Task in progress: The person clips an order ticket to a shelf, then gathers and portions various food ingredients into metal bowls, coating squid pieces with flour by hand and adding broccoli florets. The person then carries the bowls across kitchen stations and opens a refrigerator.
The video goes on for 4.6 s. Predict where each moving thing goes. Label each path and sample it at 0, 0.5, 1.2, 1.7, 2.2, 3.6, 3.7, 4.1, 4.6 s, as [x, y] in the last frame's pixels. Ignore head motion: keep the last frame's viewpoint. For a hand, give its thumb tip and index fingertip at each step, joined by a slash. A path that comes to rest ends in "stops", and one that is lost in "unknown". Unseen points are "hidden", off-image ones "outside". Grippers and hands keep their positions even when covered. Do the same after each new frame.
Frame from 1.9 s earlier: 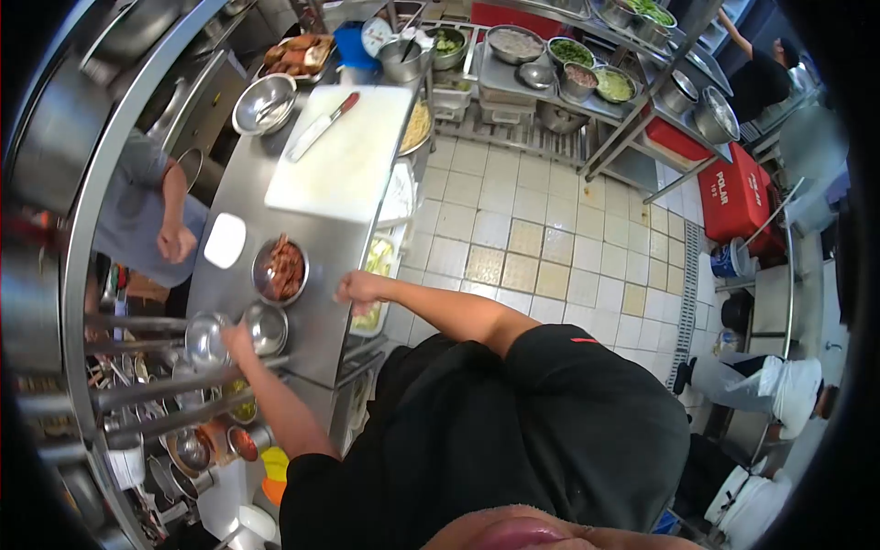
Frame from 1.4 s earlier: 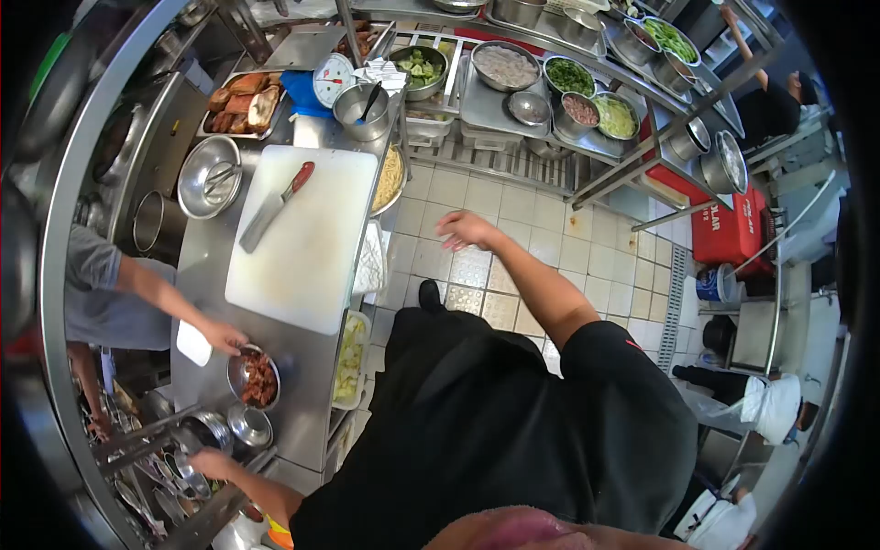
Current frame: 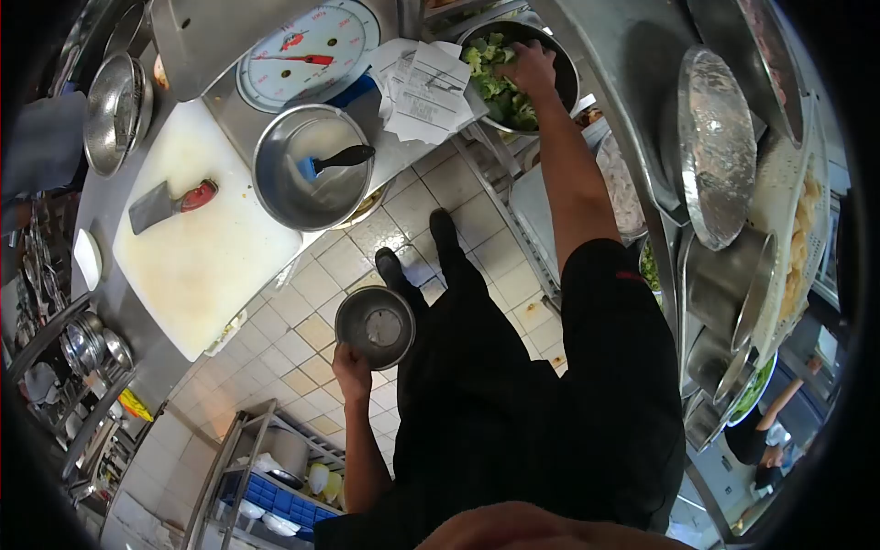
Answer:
small steel mixing bowl: [374, 327] [449, 246] [496, 189] [484, 203] [484, 210] [481, 185] [483, 187] [472, 202] [472, 190]
portion of broccoli florets: hidden [531, 59] [491, 186] [478, 202] [478, 209] [474, 191] [480, 193] [470, 206] [469, 196]
left hand: [355, 352]/[354, 355] [415, 261]/[408, 222] [459, 197]/[448, 166] [445, 217]/[436, 186] [448, 222]/[437, 192] [453, 197]/[437, 187] [451, 200]/[437, 189] [441, 218]/[428, 209] [439, 209]/[428, 197]
right hand: [493, 70]/[512, 47] [520, 66]/[533, 51] [538, 67]/[541, 60] [537, 72]/[542, 63] [528, 84]/[547, 71] [491, 191]/[489, 178] [490, 164]/[493, 158] [473, 58]/[489, 27] [477, 61]/[483, 30]

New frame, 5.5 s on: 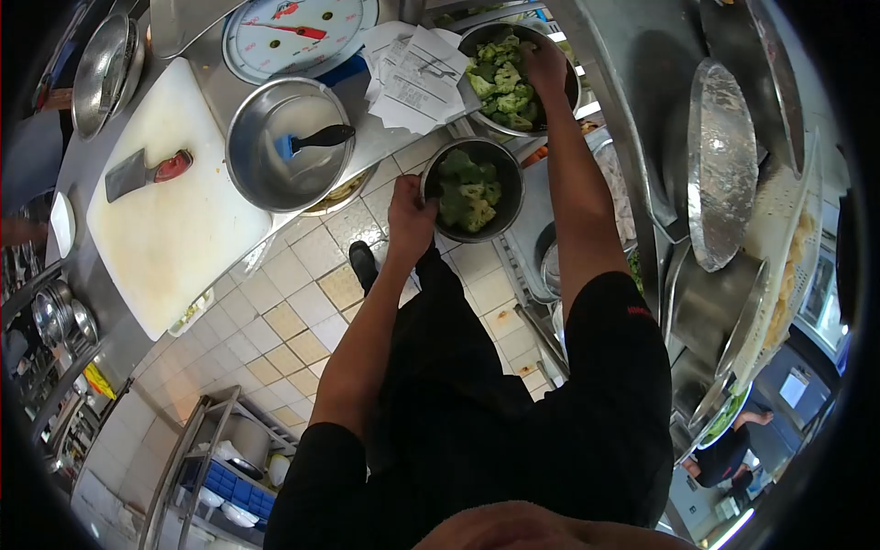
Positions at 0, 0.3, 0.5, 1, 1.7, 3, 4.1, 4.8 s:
small steel mixing bowl: [472, 190] [459, 203] [457, 203] [451, 282] outside [87, 380] [99, 304] [99, 304]
portion of broccoli florets: [467, 192] [455, 208] [454, 209] [450, 290] outside [89, 386] [101, 307] [101, 307]
left hand: [432, 202]/[423, 187] [423, 215]/[412, 200] [424, 218]/[412, 201] [388, 280]/[375, 254] [99, 19]/[110, 17] [100, 381]/[102, 385] [305, 432]/[309, 432] [240, 403]/[241, 398]
right hand: [521, 47]/[530, 41] [502, 45]/[518, 37] [519, 66]/[531, 62] [547, 116]/[544, 106] [516, 64]/[531, 65] [520, 217]/[518, 210] [340, 355]/[343, 351] [278, 355]/[285, 349]

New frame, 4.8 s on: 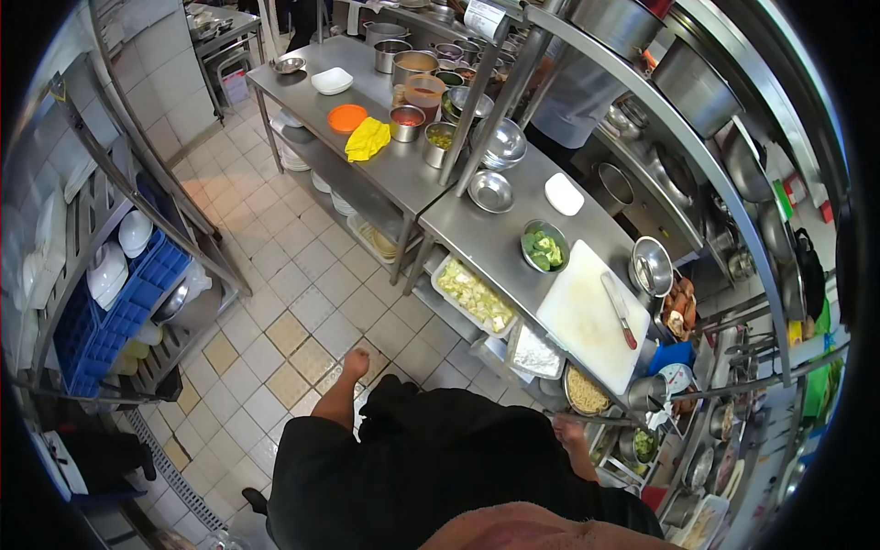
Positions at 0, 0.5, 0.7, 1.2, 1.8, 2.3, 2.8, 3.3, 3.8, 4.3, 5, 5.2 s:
left hand: [366, 356]/[366, 355] [345, 400]/[341, 399] [358, 375]/[355, 377] [350, 390]/[346, 391] [357, 363]/[355, 364] [341, 393]/[342, 385] [377, 357]/[377, 351] [410, 338]/[410, 338] [491, 396]/[491, 393] [431, 536]/[433, 533] outside outside
right hand: [559, 419]/[554, 420] [547, 442]/[545, 443] [554, 419]/[553, 417] [545, 427]/[544, 425] [542, 423]/[540, 420] [543, 426]/[540, 425] [544, 457]/[541, 455] [472, 513]/[477, 510] [305, 533]/[304, 529] [228, 516]/[228, 513] outside outside

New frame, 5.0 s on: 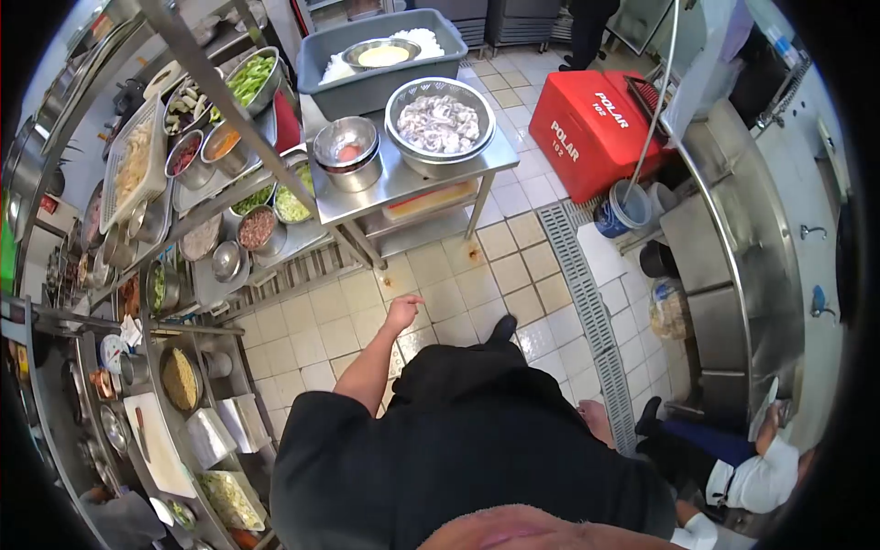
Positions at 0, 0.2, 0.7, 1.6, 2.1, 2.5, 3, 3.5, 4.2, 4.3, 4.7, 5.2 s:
flour-coated steel bowl: [87, 271] [87, 271] [87, 271] [87, 271] [87, 271] [87, 271] [87, 271] [96, 271] [136, 404] [141, 414] [153, 414] [212, 321]
left hand: [410, 308]/[417, 309] [403, 294]/[411, 295] [419, 242]/[420, 256] [439, 315]/[439, 316] [354, 364]/[356, 363] [218, 358]/[223, 356] [107, 313]/[111, 311] [96, 283]/[100, 287] [146, 416]/[147, 416] [152, 424]/[152, 424] [167, 424]/[172, 425] [211, 347]/[209, 346]
right hand: [582, 404]/[580, 404] [604, 345]/[601, 345] [633, 229]/[631, 232] [585, 174]/[583, 176] [498, 212]/[498, 216] [398, 245]/[401, 249] [305, 261]/[307, 262] [201, 295]/[204, 298] [136, 408]/[136, 405] [144, 418]/[144, 416] [147, 392]/[148, 392] [257, 318]/[262, 304]

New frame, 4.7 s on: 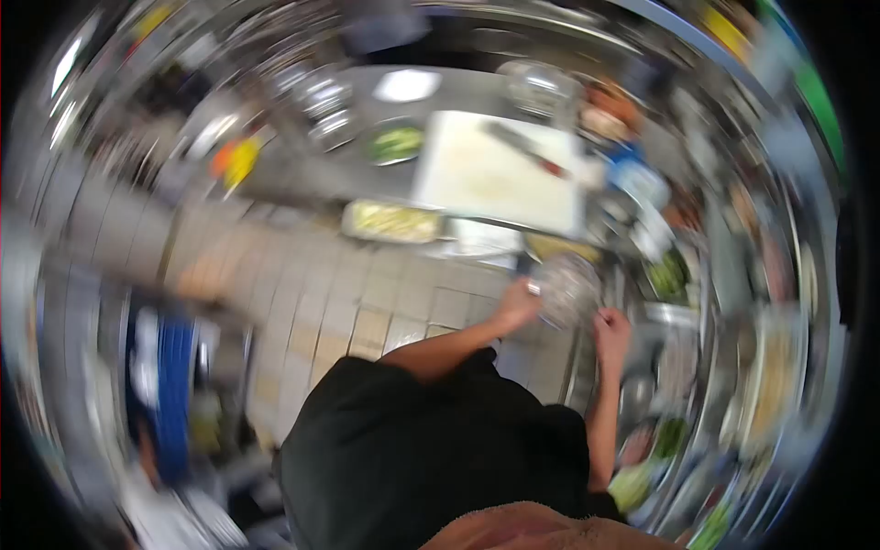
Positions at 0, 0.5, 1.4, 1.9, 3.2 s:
flour-coated steel bowl: [565, 290] [594, 482] outside outside hidden
left hand: [541, 298]/[535, 293] [579, 461]/[581, 460] outside outside unknown
right hand: [597, 318]/[596, 319] [562, 517]/[570, 514] outside outside unknown

